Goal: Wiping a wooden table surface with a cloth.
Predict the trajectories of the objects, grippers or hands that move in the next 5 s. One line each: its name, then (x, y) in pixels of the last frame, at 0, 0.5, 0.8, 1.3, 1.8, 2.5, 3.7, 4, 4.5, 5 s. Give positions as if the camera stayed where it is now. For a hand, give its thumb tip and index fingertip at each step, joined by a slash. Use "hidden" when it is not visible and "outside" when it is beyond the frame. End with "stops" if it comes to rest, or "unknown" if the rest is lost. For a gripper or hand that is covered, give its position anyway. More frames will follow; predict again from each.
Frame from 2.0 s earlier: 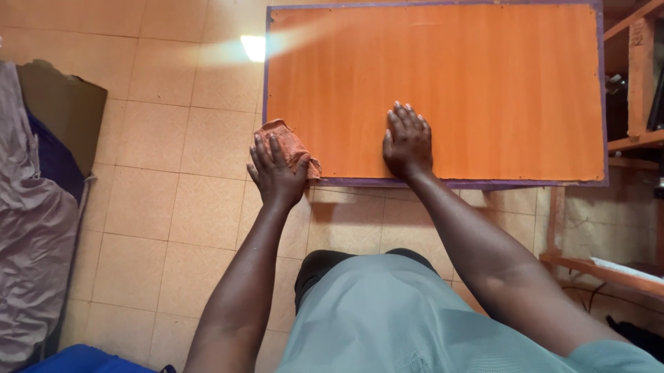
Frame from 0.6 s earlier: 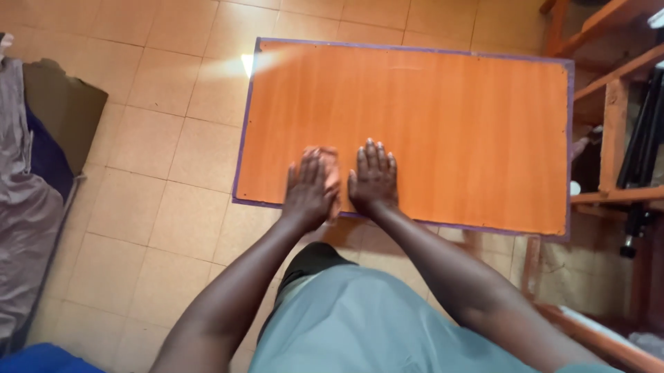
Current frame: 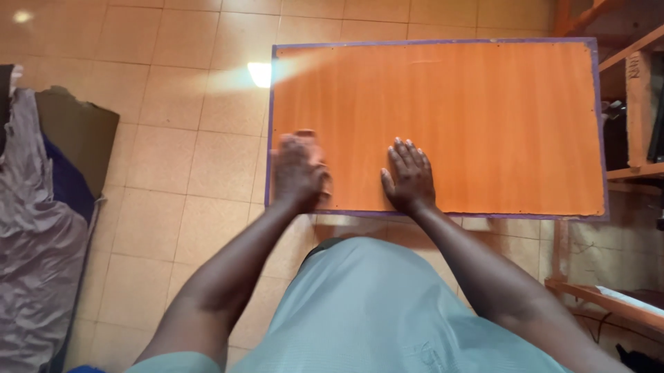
small orange-pink cloth: (304, 161) (325, 135) (306, 162) (327, 149) (320, 166) (341, 157) (302, 176) (304, 135) (293, 133) (282, 125)
left hand: (321, 165)/(298, 140) (342, 136)/(330, 113) (323, 162)/(301, 140) (341, 150)/(331, 125) (337, 166)/(313, 145) (368, 164)/(345, 135) (268, 166)/(273, 176) (264, 165)/(268, 178) (258, 151)/(266, 163) (261, 150)/(266, 162)
right hand: (384, 171)/(392, 148) (380, 180)/(385, 155) (391, 174)/(390, 160) (396, 156)/(402, 153) (395, 156)/(401, 152) (393, 156)/(400, 154) (312, 201)/(292, 179) (297, 162)/(291, 128) (287, 155)/(282, 127) (283, 143)/(267, 118)

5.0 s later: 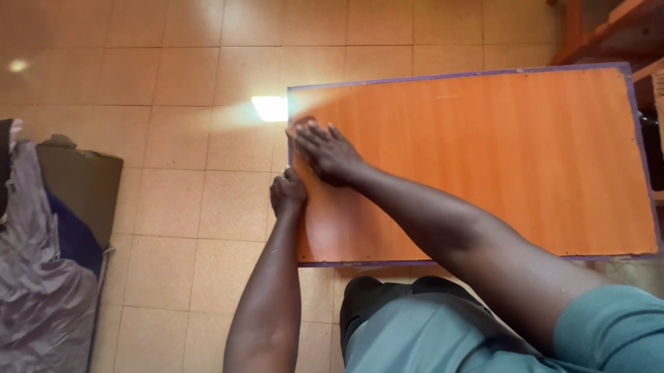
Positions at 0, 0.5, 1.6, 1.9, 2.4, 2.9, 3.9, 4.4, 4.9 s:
small orange-pink cloth: (309, 139) (303, 145) (335, 90) (330, 130) (366, 95) (339, 124) (383, 143) (401, 171) (404, 177)
left hand: (287, 165)/(290, 178) (285, 166)/(287, 187) (295, 163)/(281, 147) (294, 162)/(281, 145) (294, 161)/(282, 144) (294, 159)/(282, 142) (294, 161)/(282, 145) (372, 171)/(359, 149) (375, 171)/(363, 152)
right hand: (311, 157)/(293, 132) (303, 168)/(290, 139) (324, 112)/(318, 83) (321, 151)/(321, 124) (352, 113)/(354, 84) (334, 144)/(330, 117) (372, 166)/(370, 139) (392, 200)/(392, 171) (397, 204)/(396, 173)

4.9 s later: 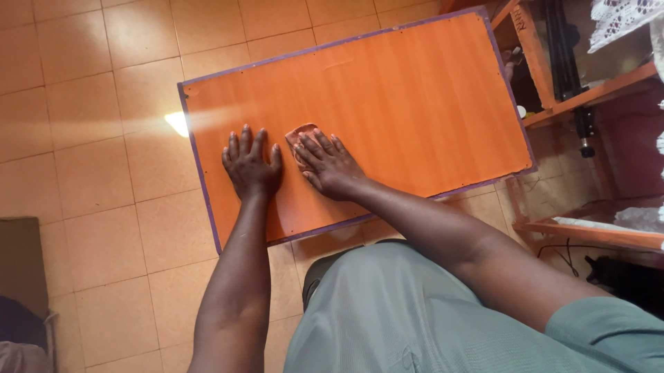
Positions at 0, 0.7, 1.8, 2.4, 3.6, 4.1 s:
small orange-pink cloth: (306, 146) (305, 145) (318, 138) (328, 120) (342, 99) (345, 119)
left hand: (276, 147)/(260, 131) (275, 147)/(260, 131) (274, 149)/(259, 133) (271, 149)/(259, 134) (268, 138)/(249, 122) (267, 139)/(250, 124)
right hand: (306, 173)/(298, 144) (305, 173)/(297, 144) (316, 165)/(308, 138) (325, 146)/(318, 120) (334, 125)/(334, 91) (340, 147)/(336, 117)

